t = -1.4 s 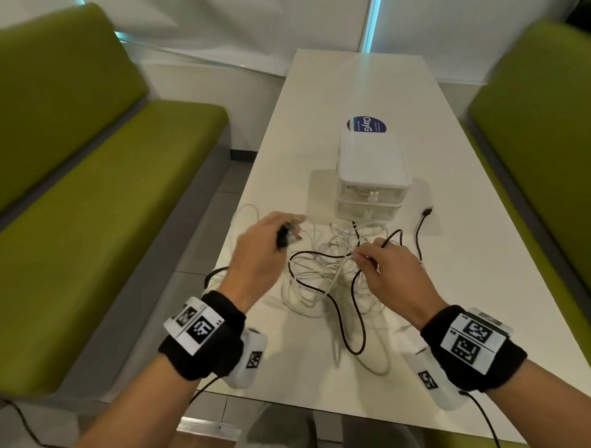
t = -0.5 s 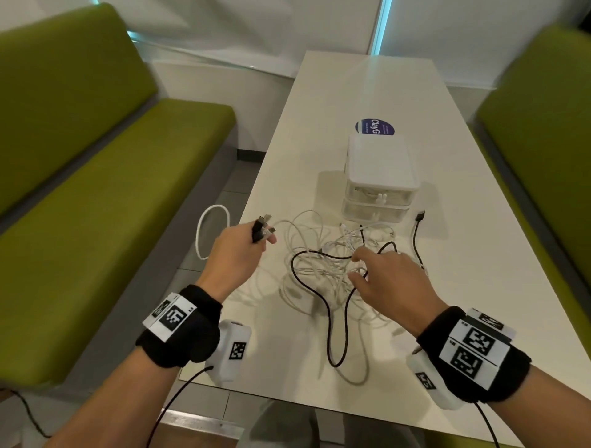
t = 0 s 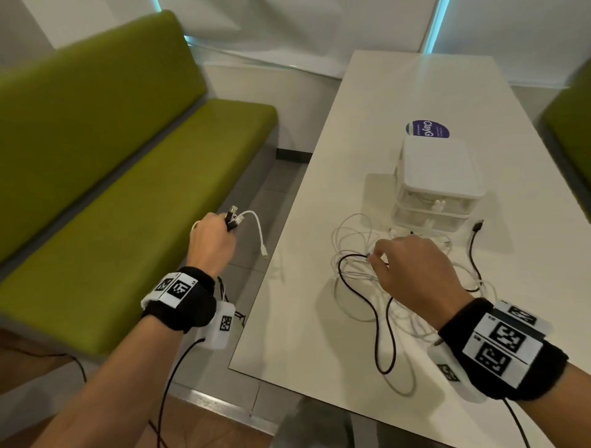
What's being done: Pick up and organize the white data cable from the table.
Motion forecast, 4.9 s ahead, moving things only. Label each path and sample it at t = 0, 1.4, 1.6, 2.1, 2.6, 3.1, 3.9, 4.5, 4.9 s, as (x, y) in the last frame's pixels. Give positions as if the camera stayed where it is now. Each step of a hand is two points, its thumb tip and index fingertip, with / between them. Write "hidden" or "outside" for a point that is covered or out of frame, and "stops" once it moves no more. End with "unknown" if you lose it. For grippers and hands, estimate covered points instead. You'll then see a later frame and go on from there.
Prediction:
bundle of black and white USB cables: (232, 220) (311, 220) (331, 224) (333, 205) (343, 211) (354, 217) (337, 211) (350, 207) (384, 246)
tangle of white data cables: (368, 263) (376, 277) (384, 274) (395, 278) (386, 292) (384, 297) (399, 308) (409, 305) (417, 324)
left hand: (229, 223)/(230, 233) (324, 208)/(331, 237) (340, 220)/(348, 235) (351, 194)/(349, 225) (381, 203)/(374, 219) (391, 206)/(399, 229) (359, 190)/(404, 230) (377, 196)/(381, 248) (411, 254)/(376, 267)
right hand: (377, 252)/(383, 262) (382, 240)/(388, 244) (383, 230)/(385, 233) (391, 238)/(401, 241) (381, 253)/(392, 267) (392, 264)/(384, 274) (384, 258)/(377, 262) (389, 252)/(407, 267) (420, 253)/(414, 251)

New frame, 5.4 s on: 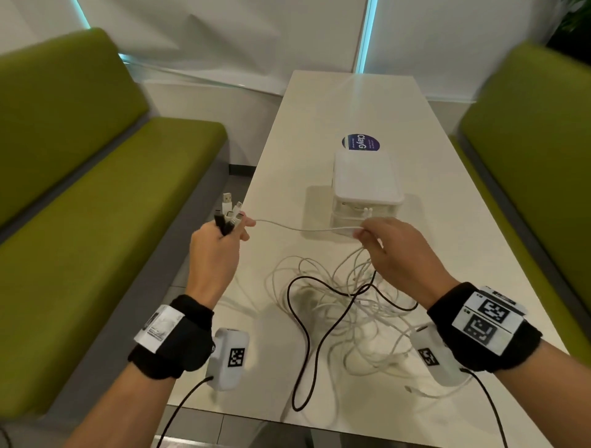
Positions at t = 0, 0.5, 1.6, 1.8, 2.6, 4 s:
bundle of black and white USB cables: (228, 216) (325, 249) (252, 223) (238, 216) (162, 210) (234, 218)
tangle of white data cables: (360, 305) (358, 321) (363, 305) (376, 259) (364, 288) (346, 292)
left hand: (241, 211)/(254, 226) (348, 246)/(343, 258) (270, 219)/(266, 250) (260, 211)/(261, 238) (173, 212)/(187, 226) (247, 215)/(259, 231)
right hand: (358, 230)/(364, 246) (349, 257)/(337, 261) (363, 274)/(362, 280) (385, 224)/(382, 225) (369, 261)/(372, 271) (361, 270)/(359, 268)

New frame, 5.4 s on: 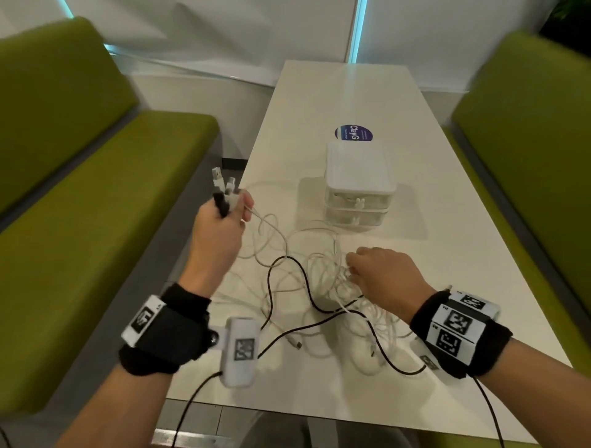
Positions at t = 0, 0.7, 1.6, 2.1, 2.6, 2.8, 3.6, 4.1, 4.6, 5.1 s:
bundle of black and white USB cables: (223, 198) (171, 220) (185, 247) (227, 258) (260, 292) (262, 315) (268, 265) (273, 269) (269, 266) (263, 270)
tangle of white data cables: (337, 286) (334, 300) (314, 275) (314, 275) (315, 266) (328, 265) (356, 286) stops
black cable: (323, 319) (323, 319) (323, 319) (257, 313) (299, 290) (310, 289) (298, 235) stops
left hand: (240, 194)/(252, 208) (178, 222)/(195, 235) (194, 246)/(208, 261) (232, 256)/(247, 269) (277, 302)/(250, 303) (269, 352)/(268, 333) (288, 270)/(277, 291) (296, 281)/(263, 302) (271, 276)/(273, 302) (280, 273)/(285, 288)
right hand: (354, 272)/(354, 269) (338, 275)/(316, 256) (289, 311)/(283, 318) (286, 340)/(288, 332) (344, 278)/(331, 274) (358, 279)/(348, 280) (286, 277)/(276, 283) (272, 289)/(277, 238) (273, 278)/(271, 241) (277, 264)/(269, 250)

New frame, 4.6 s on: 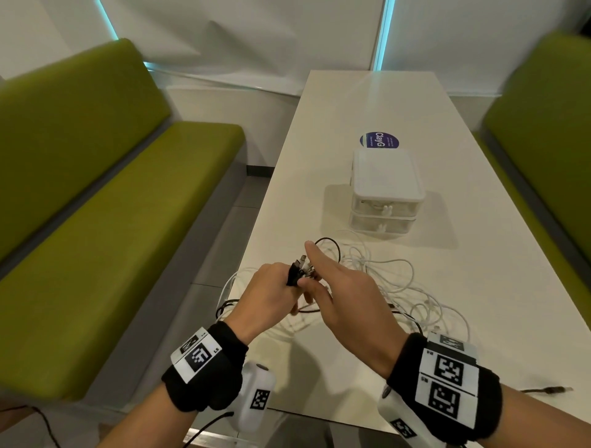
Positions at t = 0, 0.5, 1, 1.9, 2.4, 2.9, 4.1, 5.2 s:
bundle of black and white USB cables: (299, 271) (293, 274) (295, 281) (244, 236) (210, 233) (152, 210) (308, 269) (266, 251)
tangle of white data cables: (402, 291) (402, 291) (402, 291) (402, 291) (402, 291) (386, 273) (417, 273) (417, 273)
left hand: (300, 280)/(303, 305) (308, 278)/(314, 292) (293, 286)/(295, 291) (265, 224)/(272, 262) (229, 217)/(242, 255) (172, 193)/(192, 219) (307, 273)/(319, 278) (282, 247)/(290, 265)
right hand: (303, 282)/(301, 246) (307, 269)/(299, 254) (301, 281)/(288, 278) (270, 284)/(262, 283) (262, 293)/(266, 288) (309, 275)/(333, 290) (383, 348)/(385, 305) (286, 284)/(282, 283)

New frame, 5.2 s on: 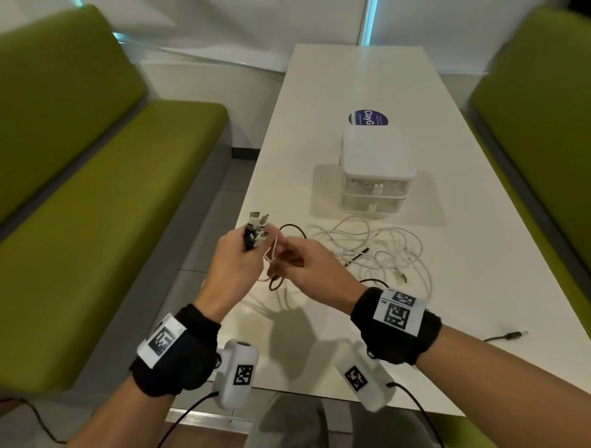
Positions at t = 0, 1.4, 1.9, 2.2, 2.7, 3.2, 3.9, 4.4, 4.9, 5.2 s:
bundle of black and white USB cables: (255, 232) (157, 217) (210, 214) (285, 255) (193, 207) (304, 257) (243, 231) (302, 262) (261, 241) (247, 241)
tangle of white data cables: (374, 251) (374, 251) (374, 251) (374, 251) (374, 251) (374, 251) (374, 251) (374, 251) (393, 258) (389, 254)
black cable: (292, 227) (292, 227) (292, 227) (292, 227) (292, 227) (292, 227) (292, 227) (292, 227) (342, 288) (340, 285)
left hand: (271, 228)/(280, 246) (181, 208)/(208, 218) (229, 209)/(241, 193) (277, 256)/(287, 270) (207, 195)/(226, 198) (291, 263)/(305, 263) (230, 236)/(235, 244) (287, 269)/(312, 250) (262, 249)/(282, 254) (252, 247)/(270, 251)
right hand: (276, 266)/(272, 265) (312, 250)/(347, 263) (306, 249)/(329, 262) (304, 263)/(329, 272) (311, 248)/(335, 262) (311, 255)/(307, 268) (325, 252)/(350, 266) (313, 257)/(328, 267) (316, 250)/(317, 252) (321, 254)/(319, 245)

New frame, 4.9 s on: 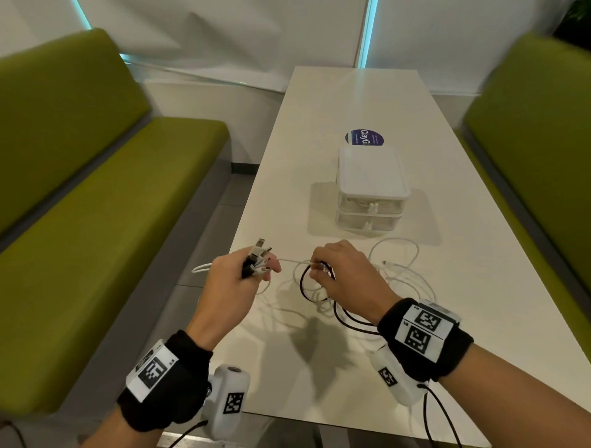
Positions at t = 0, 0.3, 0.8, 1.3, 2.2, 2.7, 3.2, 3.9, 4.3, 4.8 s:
bundle of black and white USB cables: (256, 260) (243, 260) (232, 257) (172, 235) (191, 235) (90, 215) (49, 205) (249, 237) (276, 251) (277, 260)
tangle of white data cables: (388, 279) (383, 276) (376, 280) (377, 273) (382, 278) (359, 283) (359, 283) (350, 284) (381, 277) (373, 270)
black cable: (337, 309) (335, 306) (337, 308) (338, 305) (327, 286) (327, 286) (327, 286) (343, 312) (348, 309) (357, 314)
left hand: (257, 269)/(277, 274) (248, 266)/(265, 271) (245, 251)/(255, 269) (183, 237)/(192, 247) (207, 229)/(221, 245) (122, 207)/(138, 225) (82, 197)/(101, 215) (264, 230)/(279, 248) (287, 246)/(301, 264) (288, 259)/(301, 276)
right hand: (312, 269)/(313, 271) (316, 273)/(315, 264) (313, 284)/(318, 267) (319, 271)/(312, 263) (326, 255)/(323, 255) (203, 286)/(203, 287) (200, 277)/(183, 283) (332, 239)/(325, 246) (332, 288)/(335, 285) (347, 276)/(334, 280)

